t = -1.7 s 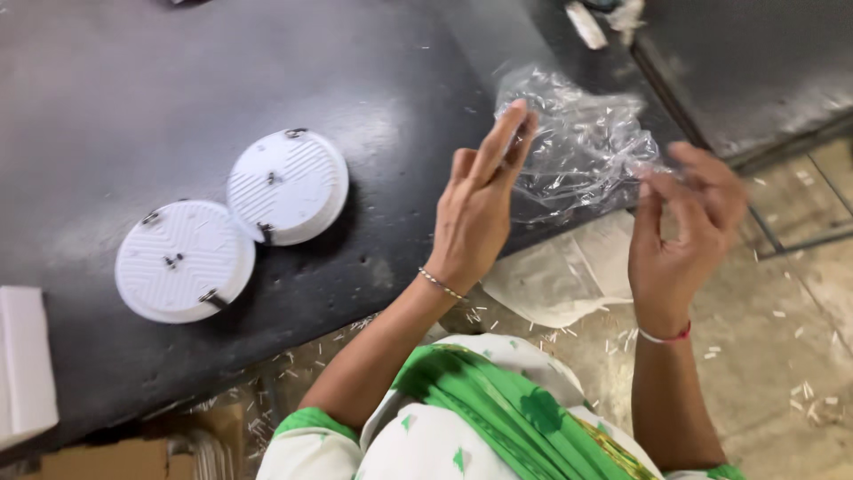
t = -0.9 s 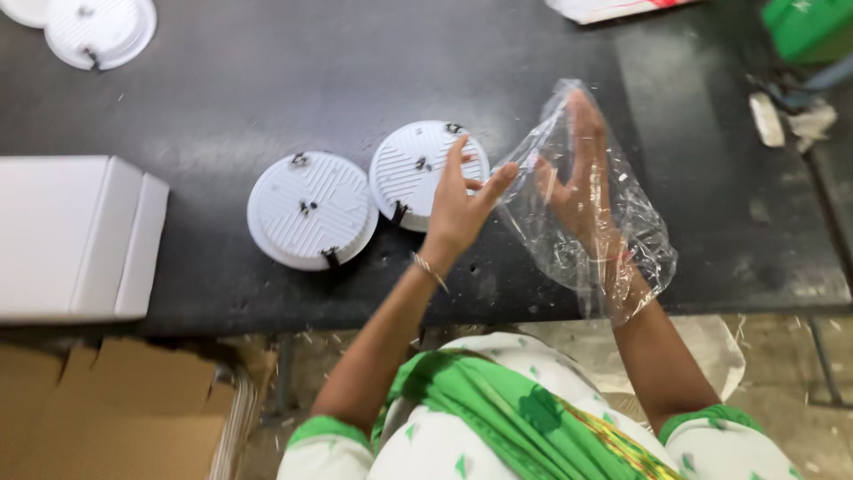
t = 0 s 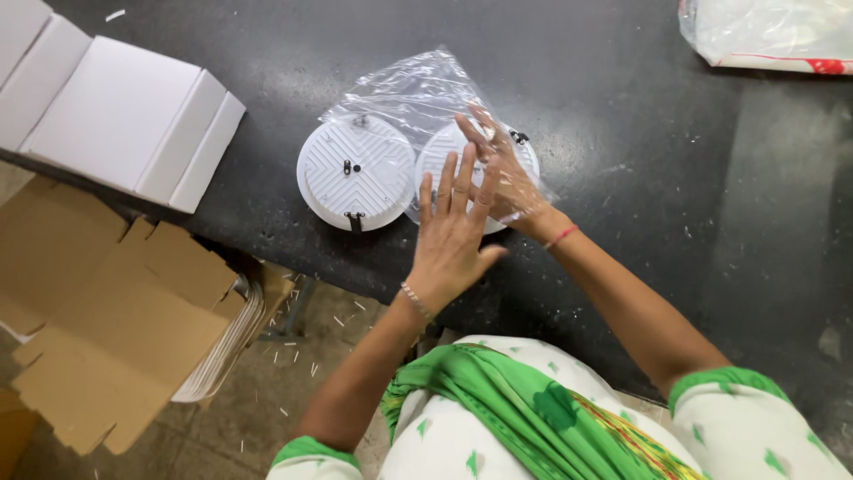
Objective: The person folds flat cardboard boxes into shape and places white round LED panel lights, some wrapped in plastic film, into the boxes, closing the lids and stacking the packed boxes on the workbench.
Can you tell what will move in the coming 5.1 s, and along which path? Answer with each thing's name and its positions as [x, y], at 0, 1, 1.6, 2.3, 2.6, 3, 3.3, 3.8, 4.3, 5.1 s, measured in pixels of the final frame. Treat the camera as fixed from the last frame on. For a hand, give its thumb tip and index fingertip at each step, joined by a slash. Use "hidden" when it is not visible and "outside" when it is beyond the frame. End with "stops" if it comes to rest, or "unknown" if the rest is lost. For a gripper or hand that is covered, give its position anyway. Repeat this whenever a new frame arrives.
white round LED panel light: [480, 176] [526, 183] [679, 273] [671, 288] [665, 268] [624, 223] [611, 201] [690, 222] [658, 331] [702, 362]
clear plastic bag: [433, 133] [416, 134] [596, 153] [618, 208] [640, 208] [646, 212] [618, 212] [693, 214] [660, 302] [703, 336]
left hand: [500, 247]/[485, 166] [460, 122]/[464, 114] [613, 193]/[660, 161] [638, 285]/[688, 253] [634, 303]/[697, 271] [621, 308]/[717, 284] [565, 300]/[614, 224] [626, 205]/[631, 213] [598, 246]/[614, 257] [706, 350]/[716, 282]
right hand: [453, 183]/[456, 118] [566, 169]/[565, 155] [748, 308]/[729, 278] [710, 313]/[713, 299] [694, 298]/[684, 281] [656, 265]/[651, 233] [643, 238]/[639, 217] outside/[826, 264] [677, 290]/[646, 272] [659, 278]/[643, 283]

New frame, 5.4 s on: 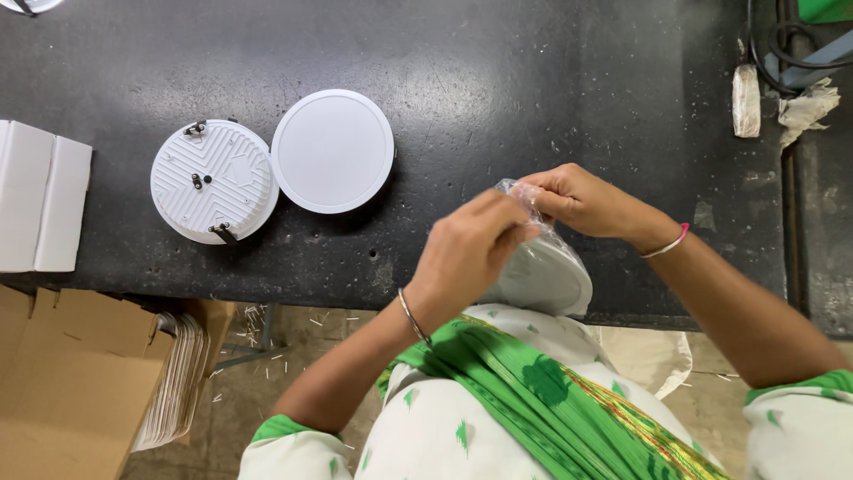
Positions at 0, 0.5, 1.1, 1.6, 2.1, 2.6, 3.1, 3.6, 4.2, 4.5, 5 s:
white round LED panel light: [533, 272] [527, 268] [537, 179] [595, 54] stops
clear plastic bag: [533, 253] [528, 258] [530, 191] [590, 51] stops
clear plastic bag: hidden hidden hidden hidden hidden hidden hidden hidden [699, 381] [805, 419] [517, 242]
white woven sack: [642, 363] [642, 363] [642, 363] [642, 363] [642, 363] [604, 386] [619, 443] outside [614, 369] [595, 358] [595, 358]
left hand: [539, 228]/[527, 217] [514, 219]/[509, 213] [436, 191]/[433, 144] [445, 252]/[461, 234] [484, 351]/[505, 343] [548, 345]/[558, 315] [551, 378]/[593, 361] [572, 392]/[620, 377] [571, 363]/[598, 331] [662, 395]/[697, 352] [469, 198]/[480, 174]
right hand: [523, 197]/[512, 212] [517, 193]/[503, 206] [603, 138]/[592, 137] [645, 214]/[645, 203] [616, 329]/[667, 343] [524, 408]/[526, 395] [553, 428]/[551, 422] [599, 418]/[596, 412] [712, 399]/[718, 402] outside [609, 248]/[603, 244]

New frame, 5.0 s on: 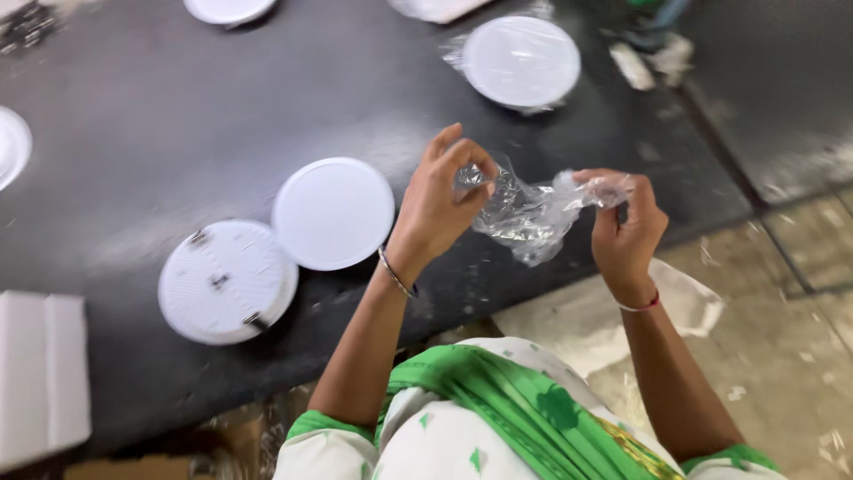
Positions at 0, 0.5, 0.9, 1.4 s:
clear plastic bag: [536, 211] [347, 88] [433, 156] [353, 173]
left hand: [485, 189]/[488, 166] [324, 158]/[338, 78] [498, 278]/[518, 224] [283, 199]/[263, 197]
right hand: [605, 187]/[602, 184] [432, 120]/[417, 110] [373, 131]/[384, 66] [386, 207]/[366, 131]

